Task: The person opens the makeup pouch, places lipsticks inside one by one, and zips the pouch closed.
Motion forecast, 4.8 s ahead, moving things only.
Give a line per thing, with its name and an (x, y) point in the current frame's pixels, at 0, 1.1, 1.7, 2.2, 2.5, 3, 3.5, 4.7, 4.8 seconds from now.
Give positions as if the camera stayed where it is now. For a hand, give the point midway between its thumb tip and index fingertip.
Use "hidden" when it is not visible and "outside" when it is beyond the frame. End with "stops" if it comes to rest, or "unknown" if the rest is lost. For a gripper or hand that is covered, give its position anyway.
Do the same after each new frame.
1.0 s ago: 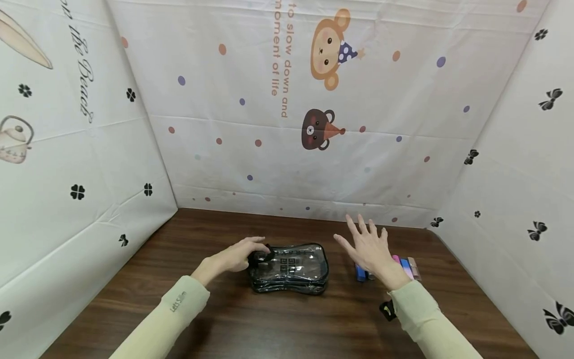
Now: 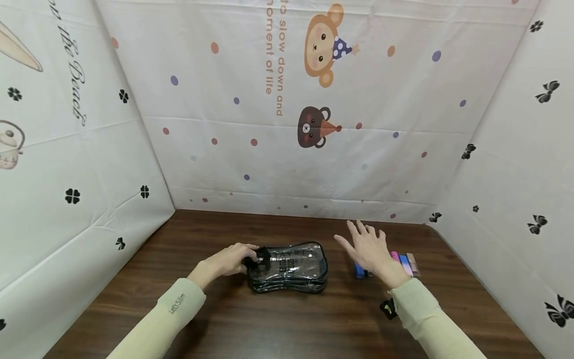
clear makeup pouch with black trim: (288, 267) (292, 239) (278, 247) (283, 252) (281, 253) (280, 254) (279, 249) stops
left hand: (253, 270) (271, 232) (280, 221) (289, 219) (288, 218) (284, 223) (285, 221) (284, 214) (290, 210)
right hand: (346, 230) (344, 221) (326, 219) (293, 223) (285, 227) (285, 227) (296, 225) (312, 225) (311, 225)

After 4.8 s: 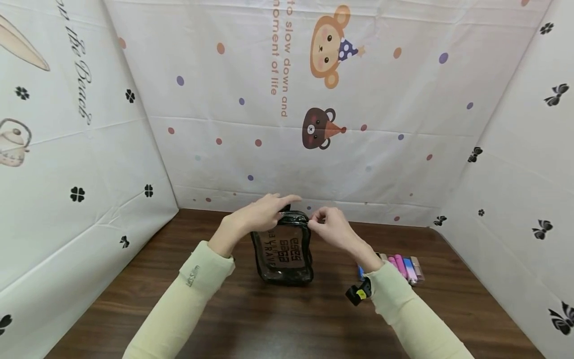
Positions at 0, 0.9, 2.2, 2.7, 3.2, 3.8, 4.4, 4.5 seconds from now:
clear makeup pouch with black trim: (283, 249) (302, 238) (304, 261) (303, 261) (302, 261) stops
left hand: (294, 211) (293, 213) (269, 253) (266, 252) (264, 251) stops
right hand: (316, 226) (314, 214) (280, 248) (284, 247) (291, 247) (297, 247) (305, 247) (307, 246)

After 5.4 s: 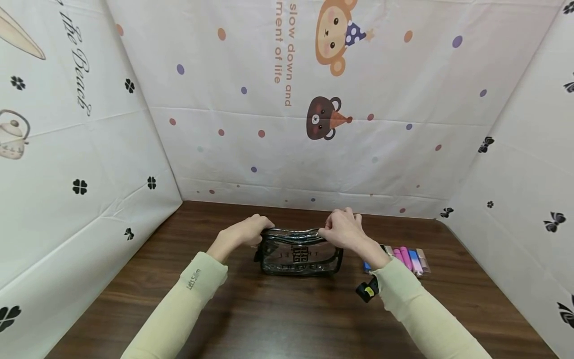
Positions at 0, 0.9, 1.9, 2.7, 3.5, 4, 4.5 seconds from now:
pink and blue gradient lipstick: (367, 266) (367, 266) (367, 266) (367, 266) (365, 260) (363, 259) (359, 247)
right hand: (330, 236) (338, 232) (350, 246) (350, 249) (367, 262) (369, 262) (368, 255)

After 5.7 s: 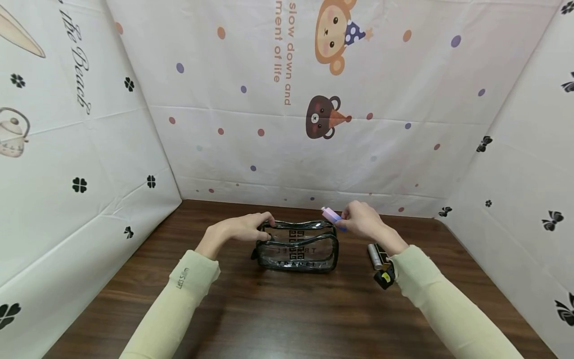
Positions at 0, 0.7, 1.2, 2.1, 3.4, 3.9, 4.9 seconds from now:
pink and blue gradient lipstick: (335, 218) (308, 223) (293, 230) (282, 237) (300, 257) stops
silver lipstick: (374, 256) (374, 256) (374, 256) (374, 256) (374, 256) (365, 256) (352, 232)
right hand: (343, 227) (316, 228) (301, 236) (289, 244) (368, 246) (371, 258) (362, 240)

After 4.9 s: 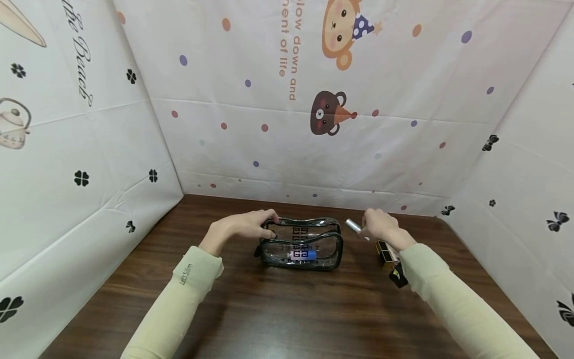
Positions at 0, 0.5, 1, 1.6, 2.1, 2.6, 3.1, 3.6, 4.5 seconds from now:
silver lipstick: (358, 230) (345, 216) (323, 216) (307, 227) (305, 231) (308, 261) stops
right hand: (365, 238) (353, 225) (330, 224) (314, 234) (312, 238) (314, 237) (344, 224) (381, 245) (382, 256)

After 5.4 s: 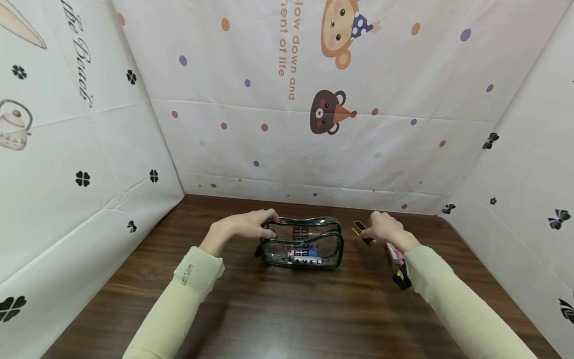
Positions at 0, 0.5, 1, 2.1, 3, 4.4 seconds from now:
black lipstick with gold edges: (362, 232) (355, 220) (338, 211) (294, 227) (283, 251) (283, 251)
rose gold lipstick: (392, 253) (392, 253) (392, 253) (392, 253) hidden (379, 250)
right hand: (371, 237) (362, 229) (346, 220) (299, 235) (308, 218) (392, 256)

